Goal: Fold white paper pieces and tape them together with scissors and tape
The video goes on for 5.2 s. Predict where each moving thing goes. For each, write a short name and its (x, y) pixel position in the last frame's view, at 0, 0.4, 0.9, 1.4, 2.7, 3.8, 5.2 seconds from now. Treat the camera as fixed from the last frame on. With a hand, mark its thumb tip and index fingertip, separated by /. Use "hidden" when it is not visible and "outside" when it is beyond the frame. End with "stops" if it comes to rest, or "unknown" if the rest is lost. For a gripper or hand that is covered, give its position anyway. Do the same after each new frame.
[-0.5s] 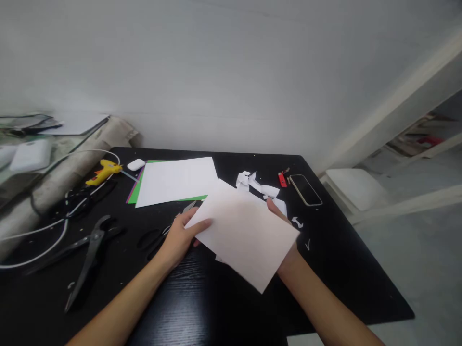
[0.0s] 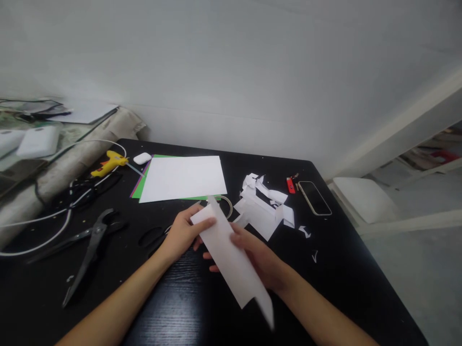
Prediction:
white paper sheet: (231, 258) (230, 260) (236, 253) (234, 266) (248, 268) (251, 271) (252, 271)
left hand: (215, 217)/(211, 218) (214, 216)/(216, 221) (222, 227)/(212, 234) (217, 218)/(202, 227) (222, 234)/(222, 215) (221, 235)/(221, 219) (221, 233)/(219, 222)
right hand: (230, 231)/(212, 227) (221, 241)/(224, 224) (210, 228)/(214, 222) (213, 232)/(214, 221) (220, 221)/(224, 212) (217, 225)/(224, 216) (219, 226)/(224, 218)

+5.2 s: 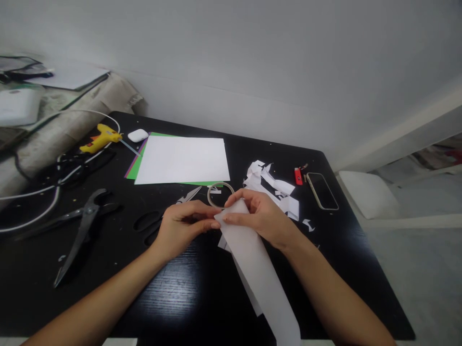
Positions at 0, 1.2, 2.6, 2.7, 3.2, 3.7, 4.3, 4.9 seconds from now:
white paper sheet: (255, 267) (256, 270) (245, 270) (245, 266) (245, 266) (239, 254) (243, 247) (251, 253)
left hand: (223, 224)/(221, 212) (222, 223)/(220, 212) (218, 217)/(214, 227) (218, 216)/(214, 225) (216, 213)/(213, 222) (212, 206)/(209, 217) (208, 202)/(205, 213) (211, 208)/(211, 214)
right hand: (221, 217)/(227, 207) (219, 217)/(224, 209) (221, 215)/(222, 204) (223, 212)/(225, 201) (234, 196)/(235, 201) (231, 198)/(231, 204) (230, 198)/(230, 204) (226, 215)/(230, 226)

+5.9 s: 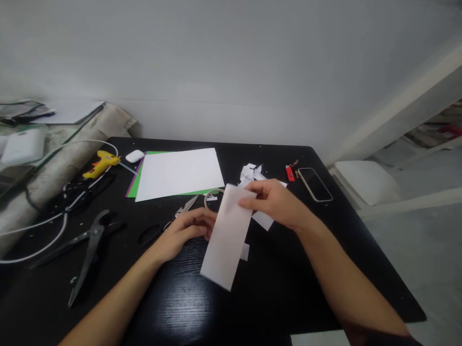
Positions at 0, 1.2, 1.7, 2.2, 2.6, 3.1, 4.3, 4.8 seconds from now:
white paper sheet: (228, 236) (196, 261) (194, 262) (194, 267) (194, 269) (196, 264) (205, 263) (207, 249)
left hand: (211, 229)/(220, 224) (214, 226)/(215, 227) (214, 228)/(215, 227) (214, 233)/(211, 234) (214, 234)/(213, 235) (213, 227)/(212, 227) (197, 202)/(197, 215) (202, 204)/(201, 214)
right hand: (235, 204)/(237, 203) (213, 232)/(213, 218) (212, 236)/(212, 221) (210, 238)/(212, 223) (210, 238)/(212, 224) (210, 234)/(214, 217) (217, 212)/(225, 221) (221, 204)/(226, 214)

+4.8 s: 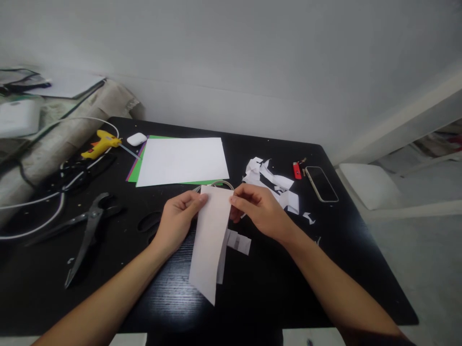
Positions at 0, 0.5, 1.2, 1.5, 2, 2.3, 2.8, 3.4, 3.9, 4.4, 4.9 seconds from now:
white paper sheet: (210, 240) (204, 249) (208, 255) (217, 246) (239, 206) (229, 201) (236, 235) (230, 216) (229, 221) (232, 219) (225, 208)
left hand: (206, 195)/(205, 204) (208, 196)/(203, 206) (220, 206)/(211, 220) (225, 212)/(217, 226) (216, 207)/(211, 213) (204, 192)/(200, 196) (215, 206)/(212, 208) (223, 215)/(216, 222) (221, 214)/(215, 224) (221, 212)/(211, 224) (215, 208)/(207, 219)
right hand: (228, 197)/(232, 206) (222, 200)/(232, 211) (225, 199)/(232, 209) (233, 194)/(238, 205) (263, 169)/(263, 179) (260, 186)/(257, 183) (225, 217)/(227, 219) (229, 193)/(229, 199) (222, 203)/(223, 202) (226, 194)/(230, 203) (229, 195)/(231, 203)

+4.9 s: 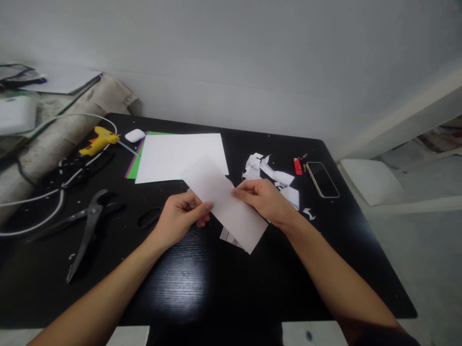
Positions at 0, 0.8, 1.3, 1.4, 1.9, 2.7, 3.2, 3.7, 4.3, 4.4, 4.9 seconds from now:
white paper sheet: (224, 204) (207, 199) (199, 210) (200, 212) (206, 219) (215, 229) (211, 214) (232, 200) (225, 246) (224, 247) (220, 239)
left hand: (214, 204)/(206, 215) (212, 202)/(211, 197) (212, 199)/(202, 187) (209, 195)/(199, 185) (188, 179)/(179, 172) (201, 187)/(189, 186) (184, 176)/(172, 177) (203, 194)/(198, 190) (225, 220)/(220, 225) (224, 221)/(219, 226) (222, 218)/(216, 223)
right hand: (228, 191)/(230, 199) (219, 195)/(222, 205) (207, 210)/(212, 220) (207, 212)/(212, 220) (211, 214)/(216, 224) (214, 214)/(219, 227) (238, 215)/(244, 226) (255, 172)/(253, 179) (226, 203)/(230, 208) (227, 204)/(230, 208) (231, 201)/(235, 203)

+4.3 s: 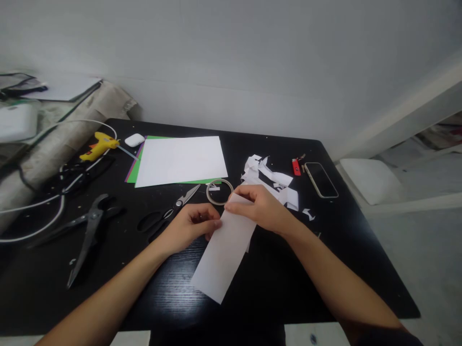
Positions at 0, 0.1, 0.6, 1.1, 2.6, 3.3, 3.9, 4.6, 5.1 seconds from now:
white paper sheet: (224, 248) (224, 249) (219, 242) (220, 245) (226, 277) stops
left hand: (224, 222)/(220, 228) (224, 223)/(219, 228) (221, 220)/(216, 225) (222, 220)/(216, 227) (237, 255)/(236, 254) (225, 295)/(236, 268) (228, 294)/(232, 267) (235, 286)/(236, 257) (213, 288)/(212, 258)
right hand: (225, 205)/(230, 210) (226, 206)/(229, 210) (230, 204)/(234, 205) (237, 185)/(240, 185) (261, 254)/(259, 256) (245, 292)/(230, 267) (249, 290)/(238, 267) (255, 287)/(247, 264) (256, 286)/(248, 263)

